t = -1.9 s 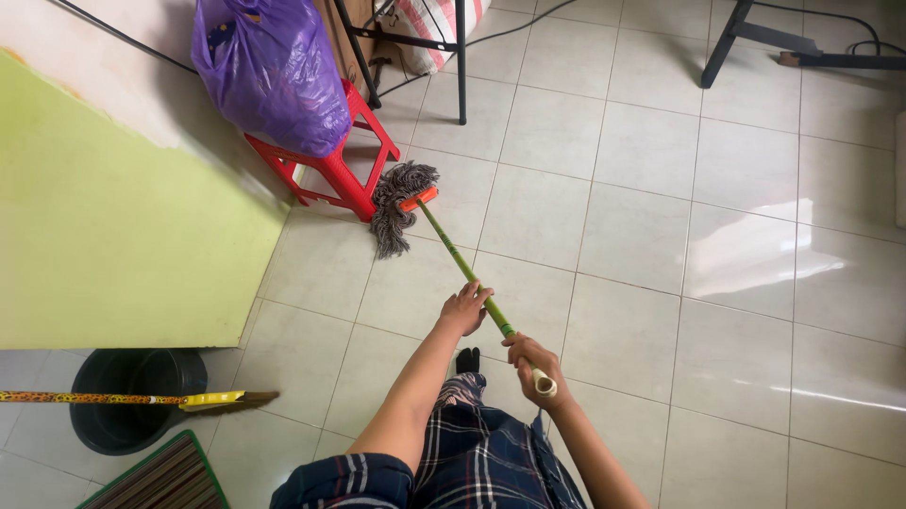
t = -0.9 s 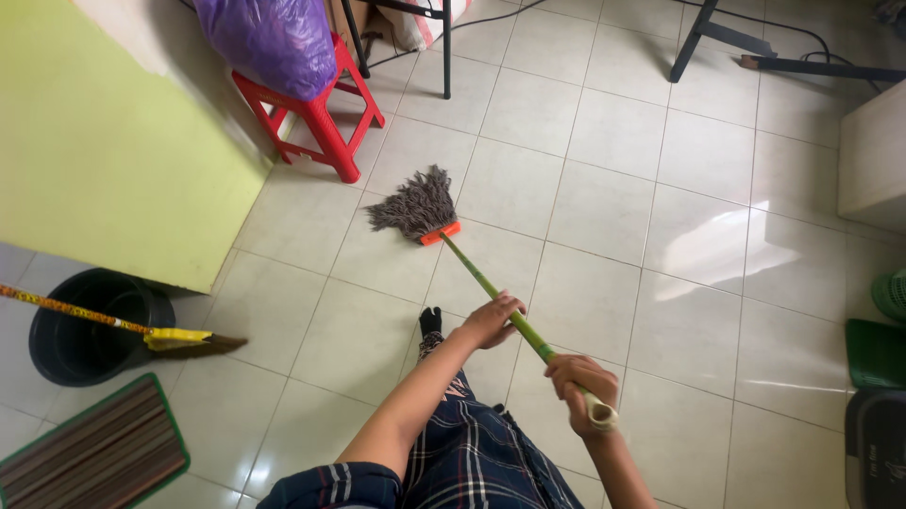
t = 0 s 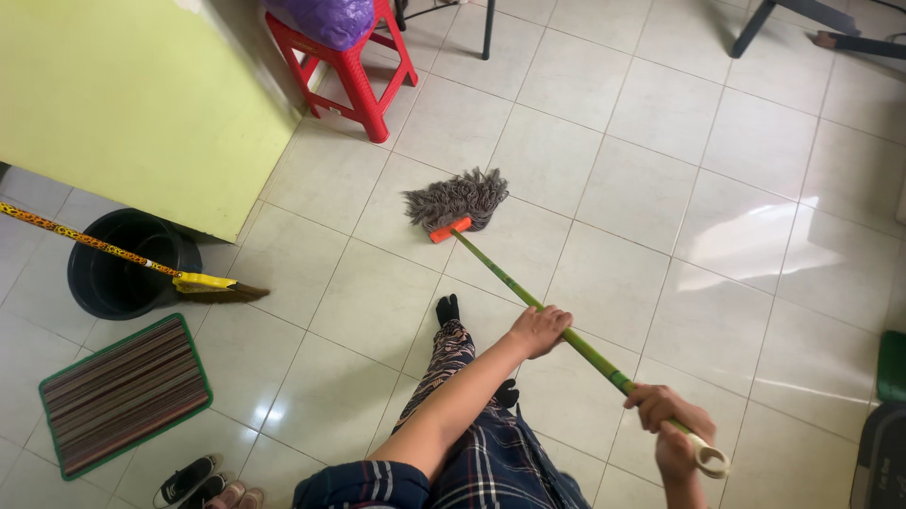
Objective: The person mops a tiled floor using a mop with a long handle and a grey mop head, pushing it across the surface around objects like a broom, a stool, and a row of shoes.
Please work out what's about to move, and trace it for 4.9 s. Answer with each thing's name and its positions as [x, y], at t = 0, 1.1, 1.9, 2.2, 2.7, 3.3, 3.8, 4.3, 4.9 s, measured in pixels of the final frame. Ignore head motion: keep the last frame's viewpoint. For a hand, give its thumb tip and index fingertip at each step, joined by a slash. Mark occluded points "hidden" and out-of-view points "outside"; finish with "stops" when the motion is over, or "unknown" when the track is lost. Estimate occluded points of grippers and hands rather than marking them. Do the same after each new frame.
grey string mop with green handle: [507, 280] [421, 192] [500, 244] [525, 268] [494, 279] [408, 242] [351, 218] [345, 219] [428, 240]
left hand: [564, 337]/[564, 323] [467, 242]/[465, 234] [546, 277]/[547, 262] [562, 294]/[563, 280] [548, 295]/[539, 285] [466, 262]/[457, 249] [407, 245]/[400, 229] [398, 249]/[391, 231] [473, 265]/[467, 254]
right hand: [669, 419]/[654, 428] [521, 264]/[518, 277] [655, 303]/[654, 309] [718, 349]/[716, 346] [685, 317]/[683, 323] [560, 256]/[561, 260] [465, 235]/[466, 239] [448, 247]/[443, 252] [557, 276]/[557, 281]

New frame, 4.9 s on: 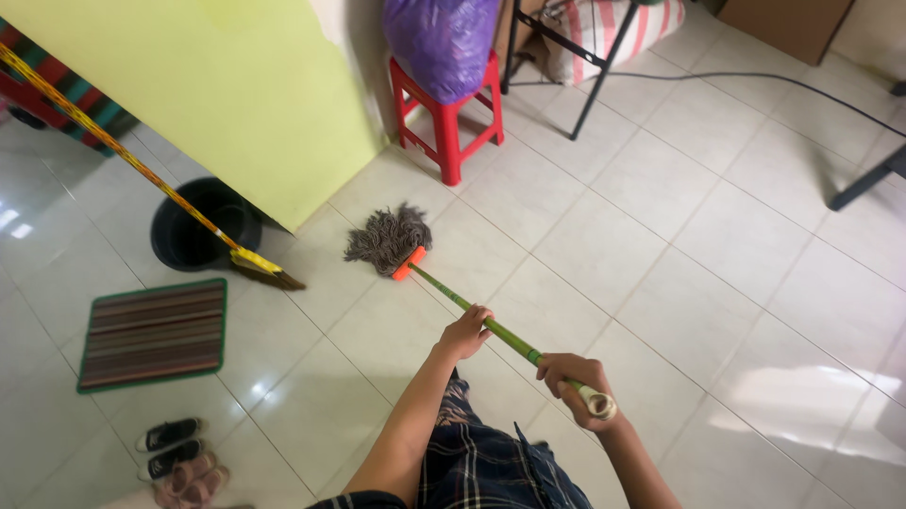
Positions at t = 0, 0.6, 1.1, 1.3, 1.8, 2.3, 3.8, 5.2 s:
grey string mop with green handle: [453, 296] [523, 355] [487, 335] [460, 312] [402, 252] [391, 233] [574, 353] [509, 268]
left hand: [490, 330]/[489, 318] [576, 391]/[570, 378] [546, 379]/[542, 363] [513, 353]/[510, 339] [450, 298]/[447, 280] [433, 282]/[433, 263] [614, 425]/[614, 407] [525, 328]/[533, 302]
right hand: [562, 387]/[561, 391] [719, 482]/[707, 493] [669, 453]/[651, 461] [614, 413]/[604, 419] [508, 320]/[504, 325] [489, 296]/[478, 296] outside [590, 380]/[578, 381]

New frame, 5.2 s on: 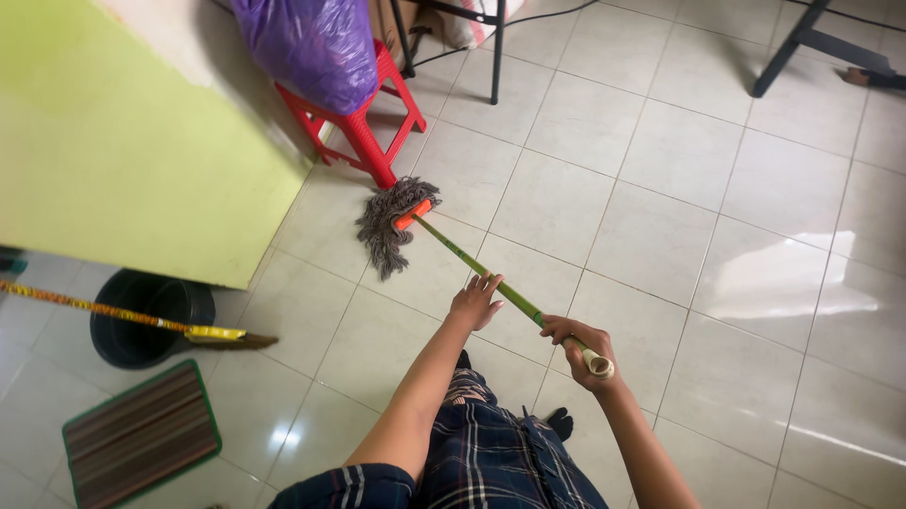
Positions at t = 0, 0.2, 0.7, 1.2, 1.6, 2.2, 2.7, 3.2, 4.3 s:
grey string mop with green handle: [463, 254] [473, 265] [521, 289] [628, 344] [637, 362] [672, 493] outside [556, 487] [588, 286]
left hand: [501, 304]/[499, 277] [507, 305]/[512, 285] [556, 337]/[563, 318] [660, 393]/[675, 372] [660, 403]/[672, 377] [610, 450]/[608, 418] outside outside [608, 414]/[607, 418]
right hand: [568, 339]/[558, 343] [576, 359]/[566, 359] [651, 410]/[641, 412] outside outside outside outside [530, 497]/[521, 490] [571, 315]/[564, 311]

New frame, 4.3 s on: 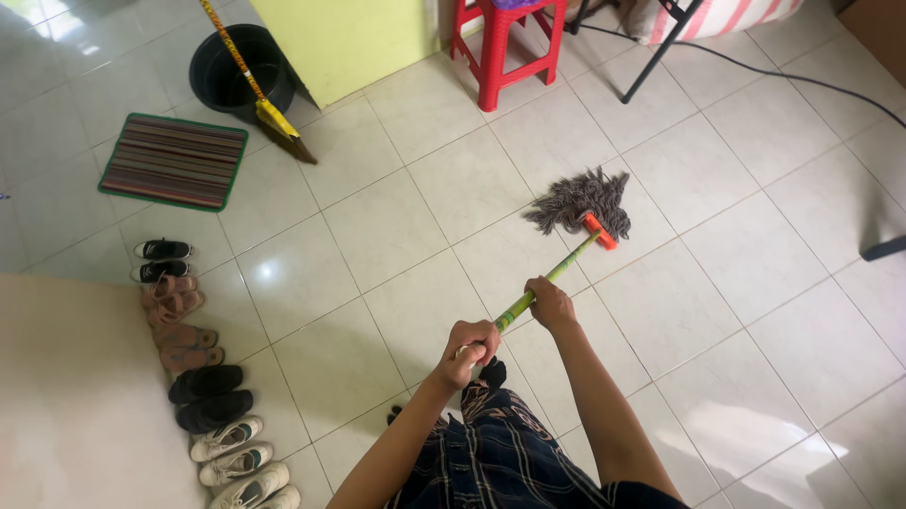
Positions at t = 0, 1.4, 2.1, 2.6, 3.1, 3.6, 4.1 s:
grey string mop with green handle: [558, 270] [393, 452] [553, 364] [600, 333] [511, 344] [366, 375] [330, 395]
left hand: [479, 354]/[478, 361] outside [426, 471]/[432, 478] [506, 439]/[506, 450] [391, 462]/[399, 480] outside outside
right hand: [532, 301]/[528, 293] [343, 447]/[362, 452] [509, 378]/[511, 372] [552, 357]/[553, 352] [477, 365]/[474, 358] [357, 389]/[351, 388] [322, 408]/[318, 405]

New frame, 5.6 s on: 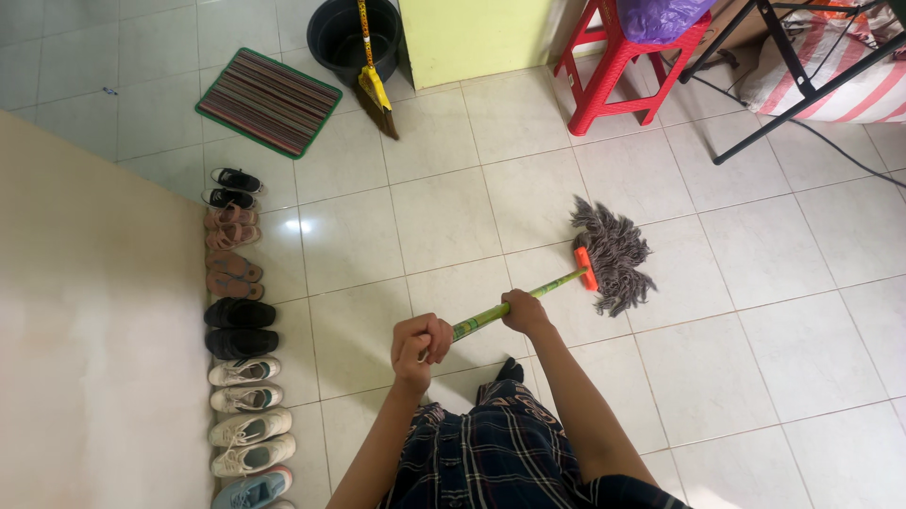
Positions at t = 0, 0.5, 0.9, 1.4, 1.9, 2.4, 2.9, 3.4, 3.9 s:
grey string mop with green handle: [546, 288] [459, 334] [428, 377] [537, 391] [650, 413] [612, 423] [516, 483] outside outside
left hand: [426, 338]/[428, 353] [274, 360]/[282, 375] [214, 375]/[226, 388] [360, 402]/[367, 414] [535, 476]/[533, 487] [485, 482]/[482, 501] outside outside outside
right hand: [504, 312]/[505, 308] [415, 338]/[423, 342] [385, 365]/[392, 372] [482, 385]/[484, 384] [578, 412]/[589, 414] [538, 408]/[547, 413] [446, 432]/[457, 443] [421, 460]/[425, 464] [477, 490]/[475, 493]

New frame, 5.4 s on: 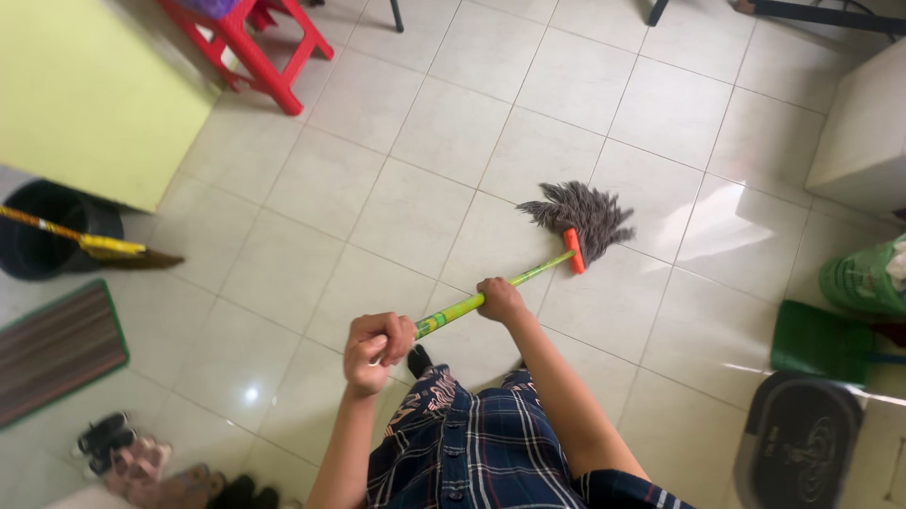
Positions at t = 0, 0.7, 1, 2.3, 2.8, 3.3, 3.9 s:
grey string mop with green handle: [527, 274] [401, 307] [435, 292] [631, 294] [552, 263] [470, 226] [472, 229]
left hand: [382, 340]/[384, 353] [70, 318]/[130, 320] [186, 277]/[203, 297] [483, 258]/[476, 275] [388, 195]/[387, 211] [275, 112]/[281, 135] [294, 99]/[297, 116]
right hand: [482, 302]/[482, 300] [352, 308]/[357, 309] [394, 293]/[394, 293] [570, 303]/[572, 300] [497, 268]/[498, 264] [421, 225]/[421, 222] [427, 220]/[427, 221]

